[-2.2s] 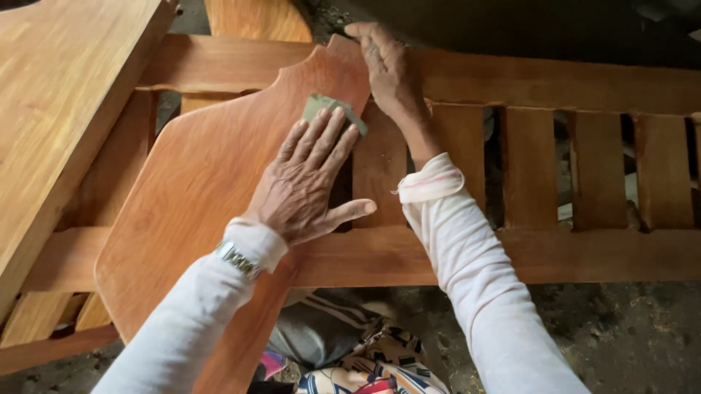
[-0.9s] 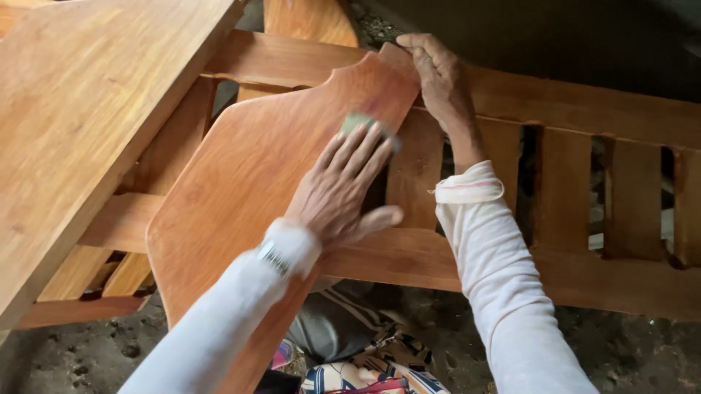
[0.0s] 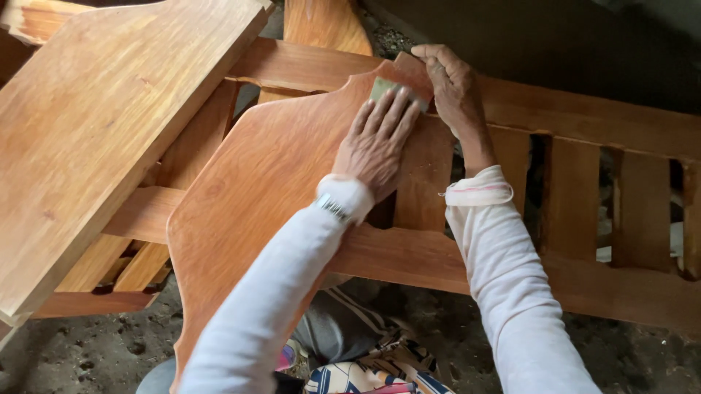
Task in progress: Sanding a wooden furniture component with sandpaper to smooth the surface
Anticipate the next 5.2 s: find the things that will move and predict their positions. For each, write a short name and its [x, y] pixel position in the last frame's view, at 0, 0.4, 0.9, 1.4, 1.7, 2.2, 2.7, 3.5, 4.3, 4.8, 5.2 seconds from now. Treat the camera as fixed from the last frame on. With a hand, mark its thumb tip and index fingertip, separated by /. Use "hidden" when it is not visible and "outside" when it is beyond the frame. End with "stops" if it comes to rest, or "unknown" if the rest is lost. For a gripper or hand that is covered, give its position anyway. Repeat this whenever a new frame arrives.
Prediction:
folded gray-green sandpaper: [396, 97] [357, 184] [393, 77] [356, 145] [341, 183] [361, 146] [359, 159] [286, 199] [272, 184] [334, 118] [331, 131]
reddish wooden panel with scalloped edge: [276, 208] [278, 215] [269, 215] [279, 203] [280, 215] [286, 209] [287, 210] [268, 237] [261, 239] [244, 250] [236, 253]
left hand: [399, 145]/[413, 102] [364, 231]/[375, 186] [413, 129]/[417, 88] [386, 207]/[365, 149] [384, 258]/[354, 185] [379, 200]/[377, 154] [373, 208]/[373, 163] [326, 267]/[288, 202] [197, 381]/[160, 355] [188, 387]/[149, 372] [188, 388]/[152, 372]
right hand: [431, 60]/[416, 51] [430, 60]/[416, 53] [426, 64]/[411, 53] [429, 60]/[413, 50] [429, 60]/[414, 49] [430, 54]/[415, 45] [429, 51]/[412, 41] [287, 207]/[263, 183] [271, 258]/[247, 214] [307, 176]/[307, 128] [322, 183]/[314, 153]

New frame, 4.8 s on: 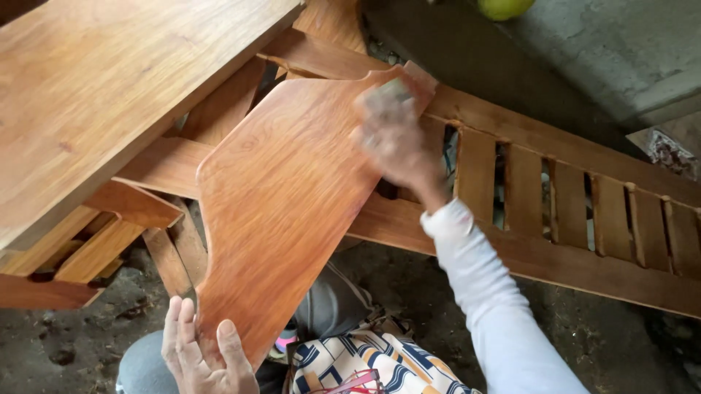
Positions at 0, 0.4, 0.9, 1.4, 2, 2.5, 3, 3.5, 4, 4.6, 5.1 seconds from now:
folded gray-green sandpaper: [389, 96] [383, 107] [389, 83] [415, 61] [412, 53] [408, 58] [377, 78] [358, 112] [327, 103] [265, 167] [291, 137]
left hand: [227, 326]/[188, 307] [229, 325]/[194, 305] [228, 329]/[199, 306] [230, 327]/[208, 303] [229, 328]/[214, 304] [230, 324]/[217, 302] [232, 330]/[218, 307] [235, 331]/[219, 310] [229, 328]/[214, 307] stops
right hand: [358, 140]/[360, 104] [368, 149]/[363, 126] [364, 129]/[361, 104] [405, 74]/[404, 54] [417, 57]/[419, 44] [405, 72]/[400, 54] [366, 100]/[357, 91] [349, 144]/[339, 137] [318, 133]/[313, 125] [278, 188]/[260, 185] [294, 155]/[292, 154]

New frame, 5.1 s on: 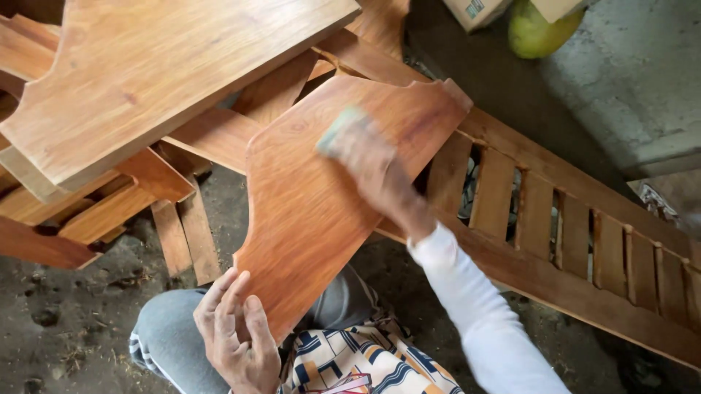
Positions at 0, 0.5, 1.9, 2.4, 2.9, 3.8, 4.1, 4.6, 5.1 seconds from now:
folded gray-green sandpaper: [342, 132] [308, 144] [274, 158] [271, 165] [348, 81] [326, 80] [252, 169] [355, 115] [354, 127]
reddish wooden panel with scalloped edge: [334, 184] [335, 183] [342, 190] [343, 187] [341, 190] [350, 193] [350, 197] [345, 197] [343, 194]
left hand: [254, 302]/[248, 278] [257, 298]/[253, 276] [252, 309]/[248, 286] [253, 307]/[246, 284] [254, 307]/[248, 283] [260, 307]/[256, 282] [262, 308]/[257, 282] [203, 270]/[211, 239] [209, 266]/[222, 240]
right hand: [341, 149]/[339, 148] [324, 160]/[306, 148] [294, 168]/[271, 160] [285, 176]/[259, 168] [343, 100]/[338, 82] [335, 90]/[330, 92] [255, 177]/[240, 188] [351, 129]/[339, 122] [350, 134]/[342, 131]

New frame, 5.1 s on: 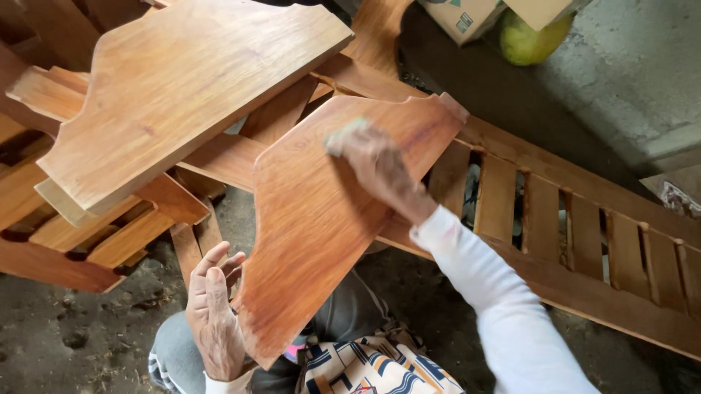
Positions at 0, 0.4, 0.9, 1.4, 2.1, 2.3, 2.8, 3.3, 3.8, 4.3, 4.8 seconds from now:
folded gray-green sandpaper: [346, 138] [392, 114] [410, 102] [388, 112] [293, 171] [323, 136] [298, 152] [279, 158] [266, 174] [282, 244] [267, 248]
left hand: [212, 272]/[225, 248] [221, 271]/[229, 249] [227, 271]/[230, 249] [224, 270]/[229, 247] [223, 272]/[226, 249] [228, 273]/[229, 249] [226, 276]/[228, 253] [225, 275]/[227, 252] [224, 275]/[227, 252] [222, 275]/[225, 254] [204, 273]/[216, 249]
right hand: [342, 145]/[335, 143] [391, 128]/[383, 120] [412, 112]/[403, 105] [385, 122]/[377, 115] [301, 182]/[291, 189] [326, 154]/[319, 156] [306, 170]/[293, 172] [287, 177]/[277, 181] [283, 188]/[269, 188] [287, 256]/[277, 260] [279, 251]/[259, 255]

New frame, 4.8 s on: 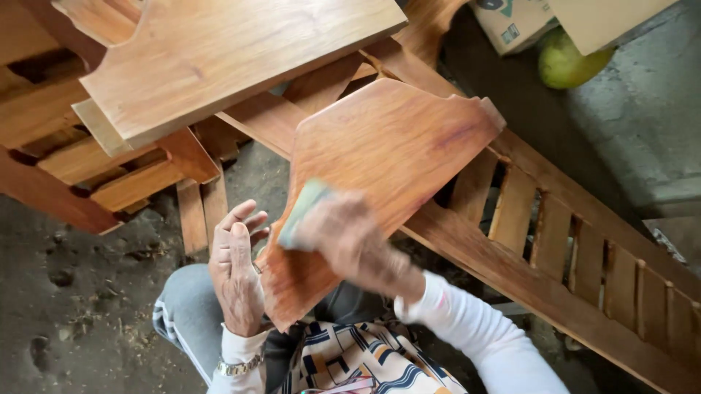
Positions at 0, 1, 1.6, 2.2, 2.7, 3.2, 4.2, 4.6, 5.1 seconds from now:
folded gray-green sandpaper: [305, 216] [284, 250] [309, 228] [440, 121] [501, 108] [569, 117] [557, 109] [529, 100] [432, 123]
reddish wooden panel with scalloped edge: [372, 178] [368, 179] [371, 175] [373, 176] [392, 165] [371, 177] [381, 186] [377, 178] [385, 167]
left hand: [239, 229]/[251, 208] [221, 231]/[244, 204] [243, 232]/[252, 201] [395, 218]/[400, 169] [430, 222]/[442, 187] [497, 182]/[501, 153] [441, 146]/[445, 110] [385, 121]/[381, 88] [377, 205]/[380, 163]
right hand: [315, 222]/[297, 221] [294, 252]/[268, 258] [318, 244]/[309, 241] [453, 125]/[453, 118] [515, 117]/[513, 111] [582, 132]/[579, 123] [575, 115]/[574, 105] [526, 111]/[523, 96] [425, 134]/[422, 129]

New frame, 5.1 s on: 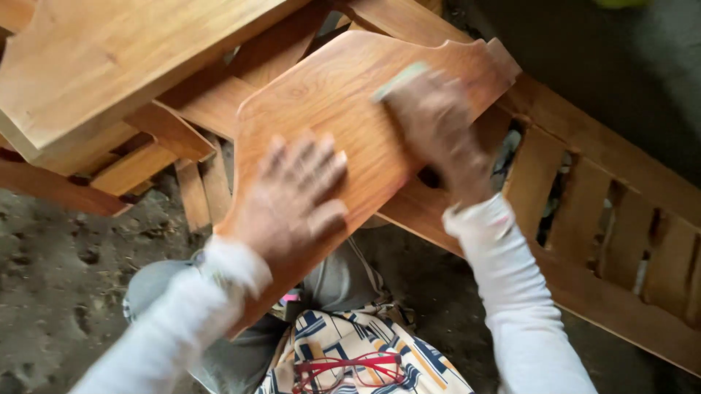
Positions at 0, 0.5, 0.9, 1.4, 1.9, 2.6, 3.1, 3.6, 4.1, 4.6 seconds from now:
folded gray-green sandpaper: [403, 83] [524, 67] [557, 75] [475, 77] [361, 146] [395, 106] [441, 95] [372, 99] [356, 68] [338, 87]
reddish wooden panel with scalloped edge: [340, 153] [330, 163] [327, 165] [352, 152] [325, 163] [319, 170] [328, 166] [323, 164] [316, 161] [315, 168]
left hand: [335, 201]/[333, 149] [417, 172]/[425, 128] [445, 115]/[445, 68] [334, 209]/[320, 144] [224, 278]/[191, 241] [233, 272]/[209, 246] [237, 274]/[224, 246] [216, 274]/[211, 244] [175, 288]/[190, 244] [157, 296]/[176, 243]
right hand: [396, 99]/[392, 93] [549, 58]/[551, 49] [586, 67]/[594, 62] [467, 83]/[467, 75] [359, 151]/[352, 142] [378, 127]/[368, 120] [425, 117]/[426, 104] [363, 124]/[355, 118] [344, 88]/[335, 82] [333, 108]/[317, 103]

